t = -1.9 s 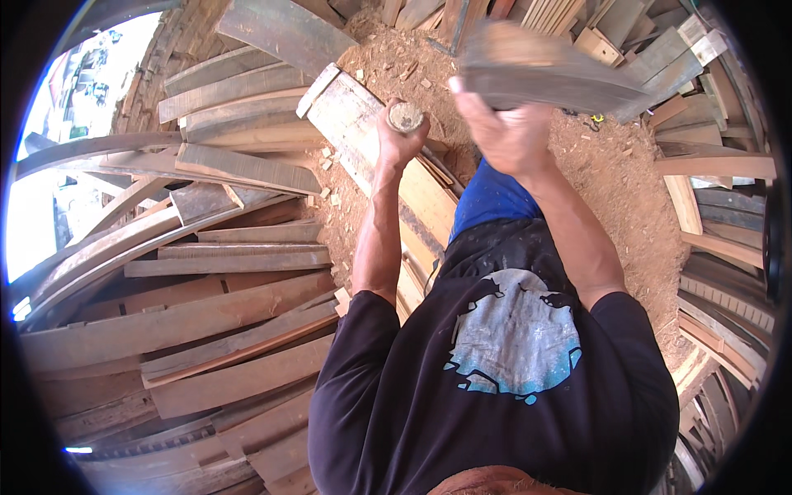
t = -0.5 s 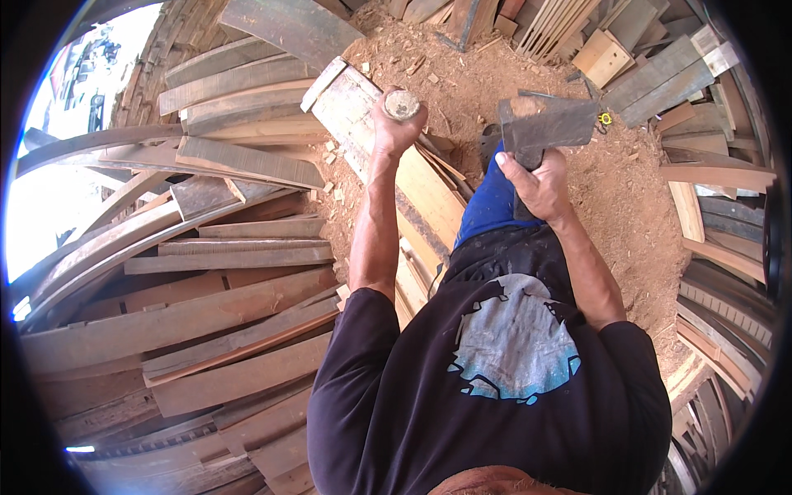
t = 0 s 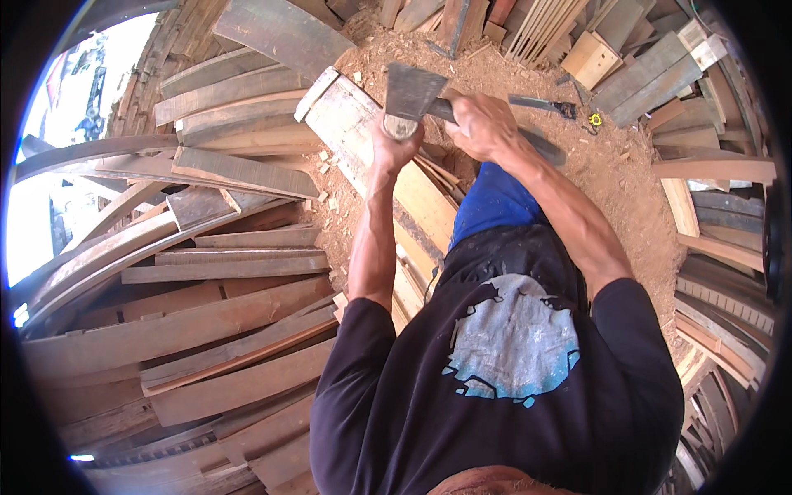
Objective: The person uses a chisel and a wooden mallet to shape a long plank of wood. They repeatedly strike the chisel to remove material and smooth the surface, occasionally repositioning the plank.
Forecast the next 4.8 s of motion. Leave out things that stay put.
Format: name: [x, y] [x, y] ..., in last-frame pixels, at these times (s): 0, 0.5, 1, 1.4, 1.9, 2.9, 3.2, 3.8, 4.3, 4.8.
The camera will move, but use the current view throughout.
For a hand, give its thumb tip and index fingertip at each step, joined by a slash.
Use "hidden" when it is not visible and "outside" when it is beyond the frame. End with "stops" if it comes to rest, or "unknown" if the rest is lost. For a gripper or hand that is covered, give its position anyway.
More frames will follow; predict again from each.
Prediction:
hatchet with dark handle: [445, 109] [427, 120] [492, 74] [511, 67] [499, 63] [376, 66] [374, 69] [446, 86] [501, 113] [516, 222]
wooden-handled chisel: [398, 127] [390, 139] [369, 100] [370, 101] [361, 95] [365, 108] [369, 111] [376, 114] [476, 149] [491, 187]
left hand: [421, 120]/[411, 107] [416, 129]/[402, 108] [396, 92]/[385, 88] [394, 94]/[384, 89] [384, 89]/[372, 81] [390, 103]/[379, 87] [390, 104]/[379, 86] [400, 105]/[387, 96] [521, 188]/[499, 172] [461, 173]/[456, 91]
right hand: [449, 122]/[451, 107] [433, 135]/[434, 119] [461, 105]/[468, 95] [465, 97]/[473, 87] [455, 94]/[462, 84] [387, 96]/[385, 81] [388, 101]/[387, 87] [431, 121]/[437, 109] [490, 130]/[479, 131] [493, 257]/[491, 222]

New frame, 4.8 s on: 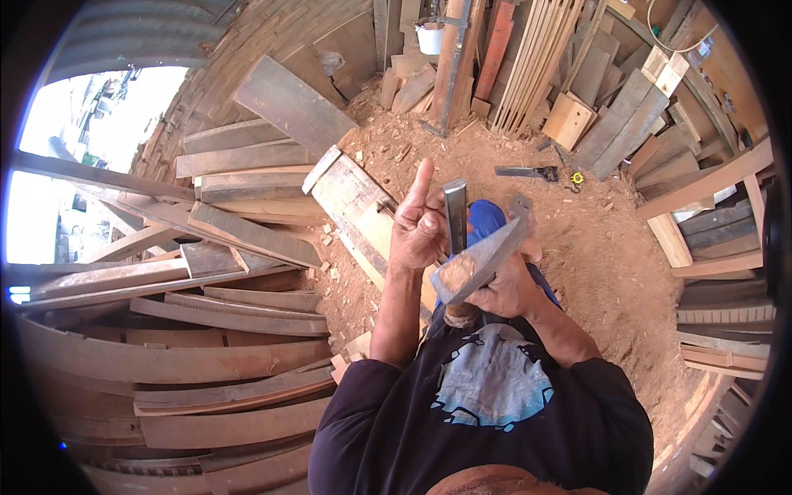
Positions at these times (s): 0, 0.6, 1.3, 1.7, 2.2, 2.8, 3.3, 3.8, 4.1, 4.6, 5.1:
hatchet with dark handle: [480, 265] [464, 322] [453, 316] [464, 302] [501, 216] [489, 218] [478, 234] [475, 231] [472, 231] [433, 166] [373, 168]
wooden-handled chisel: [457, 238] [448, 287] [440, 277] [446, 278] [468, 280] [351, 197] [368, 176] [364, 179] [362, 178] [362, 193] [367, 198]
left hand: [428, 225]/[425, 164] [426, 276]/[433, 231] [420, 268]/[426, 222] [426, 264]/[436, 224] [469, 266]/[446, 225] [380, 187]/[369, 180] [386, 168]/[373, 163] [382, 173]/[373, 166] [380, 173]/[371, 168] [380, 188]/[372, 182] [379, 177]/[364, 165]
right hand: [461, 294]/[460, 268] [455, 341]/[453, 320] [454, 338]/[454, 310] [455, 333]/[455, 308] [469, 255]/[473, 240] [448, 237]/[458, 239] [435, 254]/[445, 250] [432, 249]/[446, 249] [430, 248]/[444, 248] [381, 194]/[389, 192] [371, 192]/[379, 184]

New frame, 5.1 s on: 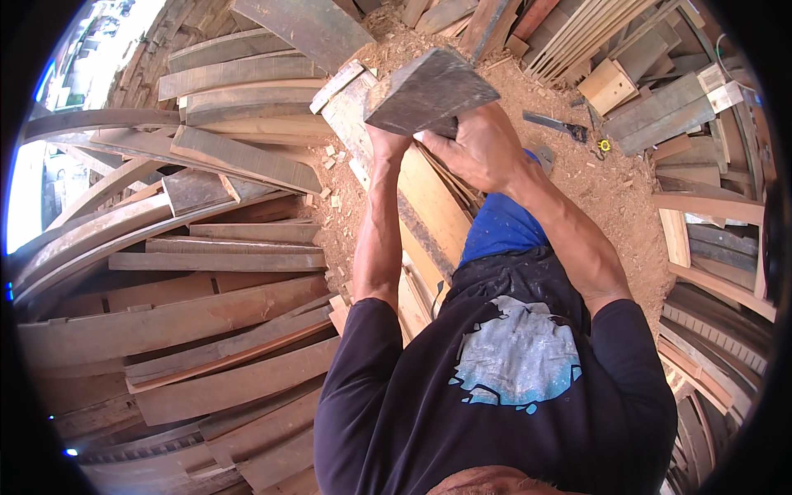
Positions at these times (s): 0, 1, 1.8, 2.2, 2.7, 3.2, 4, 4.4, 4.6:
hatchet with dark handle: [433, 101] [445, 125] [544, 105] [561, 99] [444, 105] [533, 87] [443, 120] [446, 91] [502, 107]
wooden-handled chisel: [401, 130] [414, 145] [411, 103] [408, 111] [403, 133] [400, 96] [403, 130] [411, 131] [417, 132]
left hand: [419, 107]/[401, 90] [441, 139]/[435, 118] [435, 99]/[424, 90] [432, 109]/[424, 99] [430, 116]/[415, 96] [426, 88]/[414, 82] [431, 118]/[422, 103] [425, 101]/[416, 84] [445, 129]/[432, 109]
right hand: [429, 133]/[438, 123] [450, 146]/[462, 142] [506, 125]/[507, 105] [515, 121]/[517, 103] [447, 135]/[461, 135] [493, 115]/[495, 96] [440, 126]/[448, 124] [439, 125]/[446, 116] [477, 136]/[480, 115]

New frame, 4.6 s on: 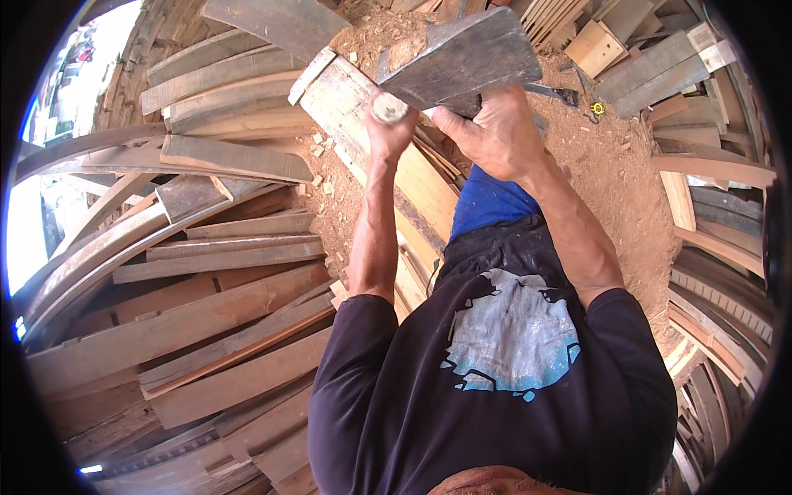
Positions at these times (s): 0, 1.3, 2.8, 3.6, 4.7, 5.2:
hatchet with dark handle: [460, 72] [559, 176] [585, 212] [616, 161] [599, 86] [579, 161]
wooden-handled chisel: [390, 110] [383, 200] [372, 231] [414, 227] [580, 118] [624, 169]
long pale wooden plank: [427, 198] [436, 218] [414, 215] [436, 198] [535, 325] [535, 325]
left hand: [418, 103]/[403, 85] [429, 168]/[416, 139] [423, 220]/[401, 181] [440, 189]/[414, 174] [591, 129]/[567, 87] [637, 170]/[641, 144]
right hand: [436, 105]/[439, 84] [552, 203]/[561, 185] [574, 209]/[572, 215] [610, 180]/[610, 177] [600, 94]/[585, 89] [597, 170]/[589, 167]

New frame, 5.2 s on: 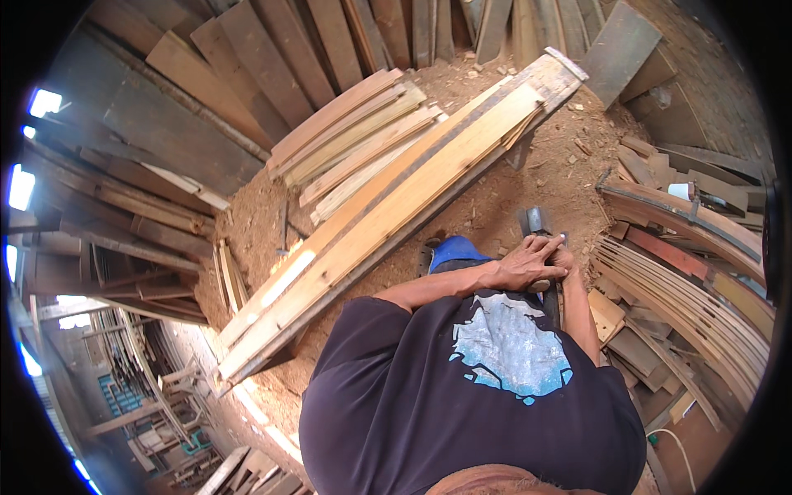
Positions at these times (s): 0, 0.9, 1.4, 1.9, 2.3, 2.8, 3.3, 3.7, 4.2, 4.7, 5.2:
hatchet with dark handle: [537, 235] [433, 305] [400, 351] [378, 358] [360, 330] [343, 326] [336, 337] [337, 344] [341, 343] [348, 299] [329, 337]
wooden-handled chisel: [540, 272] [420, 315] [380, 354] [362, 354] [345, 326] [316, 330] [359, 273] [370, 268] [364, 269] [354, 268] [362, 266]
long pale wooden plank: [365, 238] [365, 240] [355, 246] [355, 243] [361, 239] [313, 278] stops
left hand: [544, 279]/[566, 276] [345, 264]/[345, 243] [343, 256]/[343, 234] [345, 252]/[347, 229] [349, 252]/[351, 230] [314, 328]/[322, 334] [363, 292]/[366, 280] [372, 286]/[375, 275] [366, 287]/[368, 277] [361, 284]/[368, 281] [366, 285]/[368, 274]
right hand: [533, 250]/[532, 249] [423, 299]/[429, 299] [389, 346]/[394, 345] [373, 350]/[376, 349] [355, 324]/[366, 320] [331, 321]/[346, 314] [321, 317]/[333, 319] [327, 323]/[327, 325] [327, 321]/[330, 322] [337, 303]/[352, 305] [314, 316]/[324, 318]

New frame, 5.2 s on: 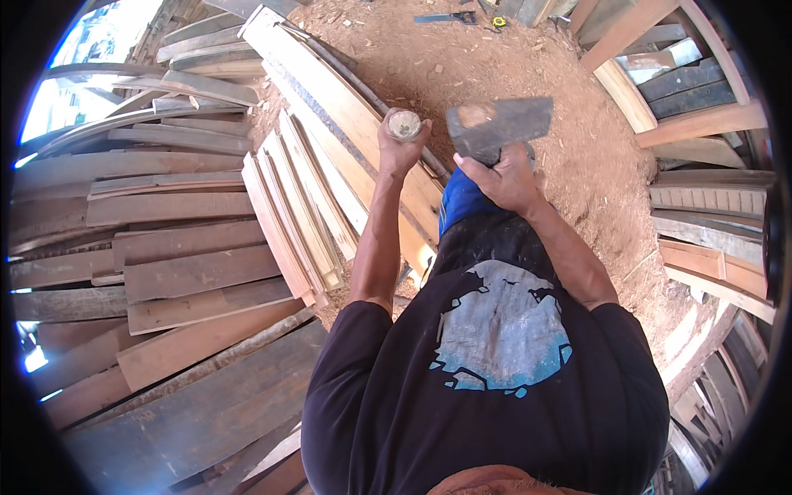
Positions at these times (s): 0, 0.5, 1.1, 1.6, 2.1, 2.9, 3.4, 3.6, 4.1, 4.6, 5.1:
hatchet with dark handle: [495, 134] [508, 141] [448, 107] [489, 136] [506, 142] [505, 139] [462, 119] [459, 100] [510, 82] stops
wooden-handled chisel: [403, 127] [405, 126] [423, 130] [398, 119] [403, 115] [406, 117] [428, 133] [411, 122] [411, 119] [426, 125] [421, 120]
left hand: [430, 123]/[414, 119] [431, 121]/[416, 118] [447, 128]/[438, 119] [422, 111]/[408, 112] [429, 110]/[415, 112] [432, 113]/[418, 113] [447, 128]/[441, 118] [436, 117]/[426, 109] [436, 118]/[424, 115] [447, 124]/[436, 120] [443, 119]/[433, 115]
right hand: [462, 160]/[465, 147] [477, 166]/[476, 157] [452, 116]/[459, 102] [462, 156]/[463, 144] [475, 164]/[473, 142] [473, 155]/[477, 147] [461, 135]/[473, 124] [460, 129]/[471, 120] [489, 109]/[495, 97] stops

